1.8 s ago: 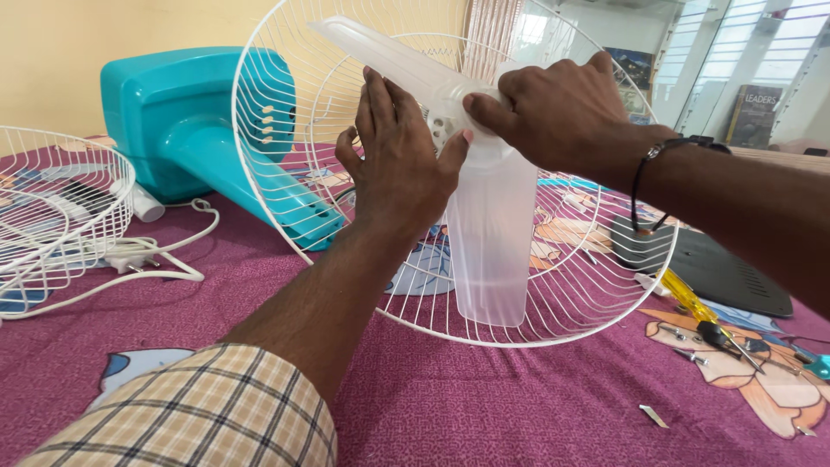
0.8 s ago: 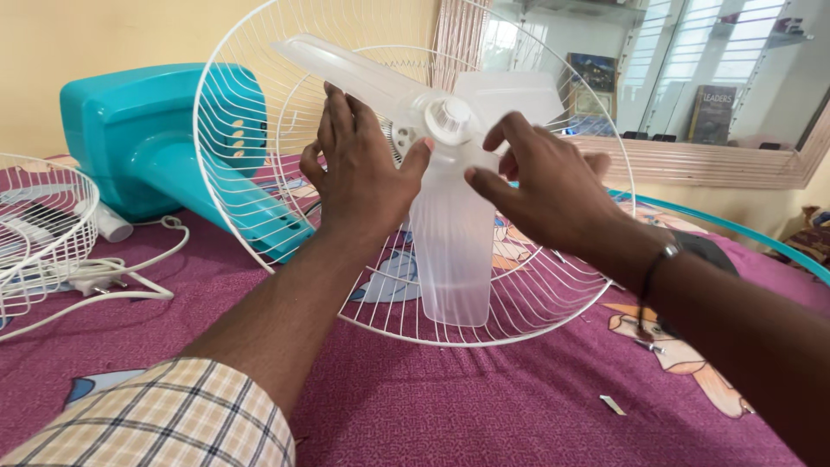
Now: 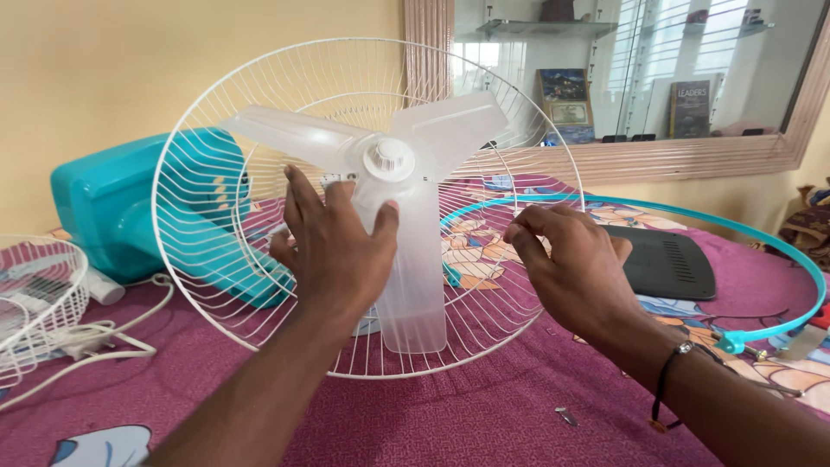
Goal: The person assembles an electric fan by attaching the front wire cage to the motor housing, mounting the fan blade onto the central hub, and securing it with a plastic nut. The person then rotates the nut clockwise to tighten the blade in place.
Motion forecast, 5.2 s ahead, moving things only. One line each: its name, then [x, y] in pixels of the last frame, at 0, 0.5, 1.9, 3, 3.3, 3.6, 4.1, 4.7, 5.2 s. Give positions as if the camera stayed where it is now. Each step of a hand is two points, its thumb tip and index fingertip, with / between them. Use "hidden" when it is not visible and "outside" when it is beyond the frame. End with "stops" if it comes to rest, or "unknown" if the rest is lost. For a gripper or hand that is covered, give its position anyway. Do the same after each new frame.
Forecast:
translucent three-blade fan propeller: [393, 189] [393, 189] [393, 189] [393, 189] [393, 189] [393, 189] [393, 189] [393, 189] [377, 196]
white wire fan cage with open center: [370, 206] [370, 206] [395, 212] [376, 215] stops
left hand: [393, 212]/[341, 185] [341, 212]/[301, 175] [236, 254]/[232, 253] [312, 229]/[286, 184] [318, 228]/[311, 194] [329, 229]/[329, 210] [297, 219]/[268, 178] [387, 245]/[336, 199] [456, 294]/[361, 209]
right hand: [514, 232]/[516, 238] [514, 220]/[521, 257] [577, 235]/[557, 253] [466, 259]/[482, 211] [466, 249]/[453, 239] [461, 246]/[461, 260] [501, 222]/[509, 220] [380, 137]/[439, 164] [368, 156]/[427, 173]

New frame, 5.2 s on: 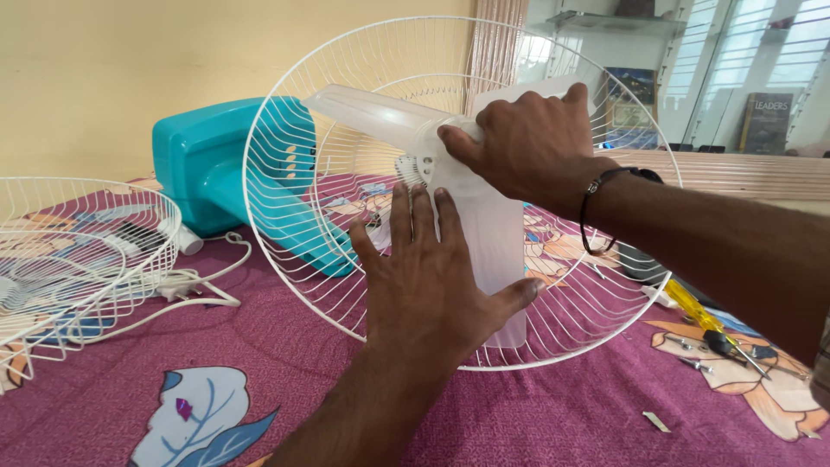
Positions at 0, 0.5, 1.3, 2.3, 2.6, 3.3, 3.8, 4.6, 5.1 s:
white plastic blade nut: [463, 141] [458, 146] [489, 142] stops
translucent three-blade fan propeller: [463, 176] [460, 181] [469, 175] [490, 178] stops
white wire fan cage with open center: [456, 193] [456, 193] [456, 193] [456, 193] [456, 193] [470, 187] stops
left hand: [532, 288]/[438, 189] [539, 294]/[438, 195] [528, 293]/[442, 189] [461, 236]/[414, 161] [327, 197]/[258, 145] [273, 218]/[287, 215] [296, 217]/[274, 220] [213, 213]/[214, 194] [237, 201]/[234, 197]
right hand: [449, 135]/[505, 159] [444, 143]/[502, 159] [494, 177]/[519, 161] [714, 236]/[732, 225] [651, 247]/[663, 225] [630, 264]/[712, 227] [565, 273]/[611, 198] [573, 281]/[583, 275] [557, 266]/[559, 262]

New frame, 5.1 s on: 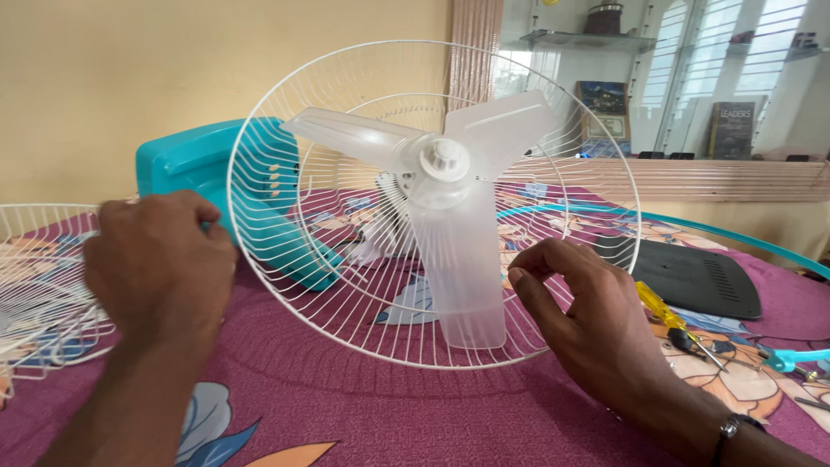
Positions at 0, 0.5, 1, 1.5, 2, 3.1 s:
left hand: [210, 225]/[207, 221] [245, 246]/[235, 243] [288, 279]/[271, 262] [287, 272]/[270, 258] [210, 232]/[210, 218] [64, 337]/[60, 341]
right hand: [512, 274]/[516, 270] [474, 270]/[493, 233] [482, 284]/[494, 242] [499, 267]/[517, 235] [492, 264]/[504, 231] [445, 301]/[449, 262]

